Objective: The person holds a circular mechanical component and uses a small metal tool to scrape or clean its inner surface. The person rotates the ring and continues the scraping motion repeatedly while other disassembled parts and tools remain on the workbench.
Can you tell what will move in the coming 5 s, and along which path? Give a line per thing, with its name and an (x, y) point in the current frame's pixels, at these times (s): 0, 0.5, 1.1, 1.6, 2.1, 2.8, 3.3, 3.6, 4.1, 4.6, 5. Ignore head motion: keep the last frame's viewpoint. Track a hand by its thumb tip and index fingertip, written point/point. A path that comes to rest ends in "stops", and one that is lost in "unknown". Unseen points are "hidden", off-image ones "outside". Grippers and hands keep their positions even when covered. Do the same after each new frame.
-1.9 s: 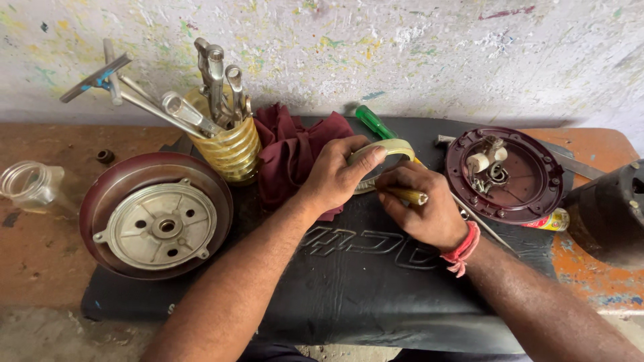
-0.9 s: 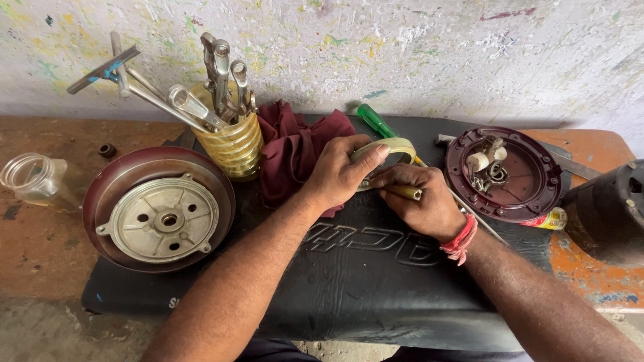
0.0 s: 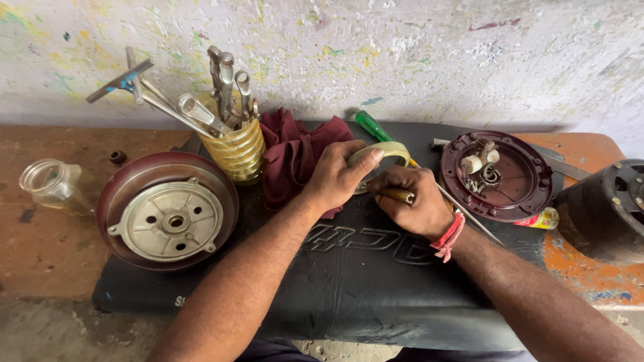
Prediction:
yellow-handled scraping tool: (392, 193) (406, 184) (400, 182) (400, 183) (398, 183) (410, 185) (397, 193) (399, 190) (398, 187) (396, 188) (399, 194)
left hand: (379, 153)/(376, 164) (366, 149)/(371, 157) (373, 153)/(371, 172) stops
right hand: (382, 199)/(373, 191) (387, 188)/(385, 177) (377, 188)/(381, 177) (376, 187)/(382, 179) (375, 188)/(381, 181) (385, 187)/(386, 177) (381, 197)/(373, 188) (381, 195)/(374, 187) (381, 194)/(377, 183) (382, 194)/(375, 186) (388, 208)/(379, 199)

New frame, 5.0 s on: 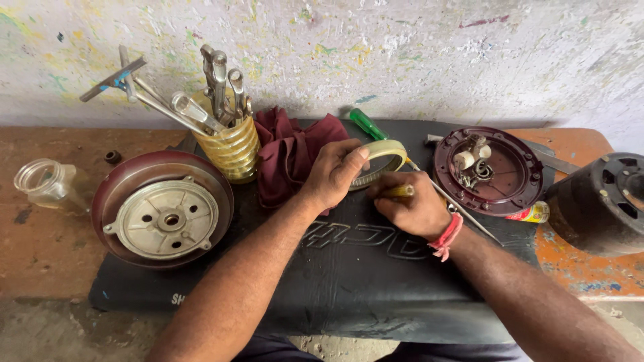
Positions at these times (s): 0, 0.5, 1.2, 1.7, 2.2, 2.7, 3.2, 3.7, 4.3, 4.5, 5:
yellow-handled scraping tool: (392, 191) (395, 182) (394, 184) (408, 182) (397, 180) (394, 183) (399, 184) (401, 181) (397, 181) (396, 181) (410, 180)
left hand: (366, 151)/(364, 169) (371, 152)/(365, 172) (370, 150)/(361, 175) (367, 154)/(367, 163) (373, 152)/(380, 155) (371, 150)/(378, 154) (371, 149)/(380, 150) (373, 153)/(380, 153) (374, 152)/(382, 153) (374, 153)/(382, 153) (374, 150)/(374, 164)
right hand: (382, 205)/(373, 196) (378, 189)/(376, 177) (381, 193)/(377, 183) (392, 184)/(389, 175) (379, 187)/(378, 175) (382, 189)/(376, 177) (384, 197)/(378, 188) (384, 186)/(381, 174) (381, 186)/(379, 175) (383, 188)/(379, 178) (391, 183)/(390, 173)

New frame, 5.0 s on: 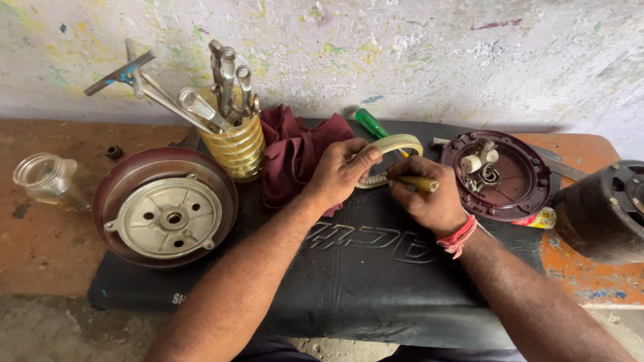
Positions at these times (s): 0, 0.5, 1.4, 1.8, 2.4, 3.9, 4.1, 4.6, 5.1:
yellow-handled scraping tool: (413, 182) (399, 187) (398, 187) (397, 187) (397, 190) (402, 183) stops
right hand: (393, 185)/(393, 175) (386, 192)/(381, 179) (386, 192)/(381, 179) (386, 192)/(382, 180) (385, 197)/(379, 185) (390, 190)/(384, 181) (390, 192)/(384, 182) (396, 185)/(393, 173) (392, 187)/(388, 176)

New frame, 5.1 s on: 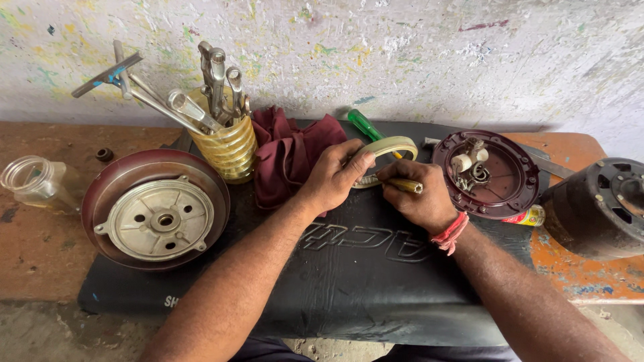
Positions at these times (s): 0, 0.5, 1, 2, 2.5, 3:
right hand: (386, 187)/(382, 177) (389, 199)/(385, 190) (385, 192)/(382, 181) (378, 193)/(371, 179) (378, 197)/(373, 184) (382, 187)/(379, 176)

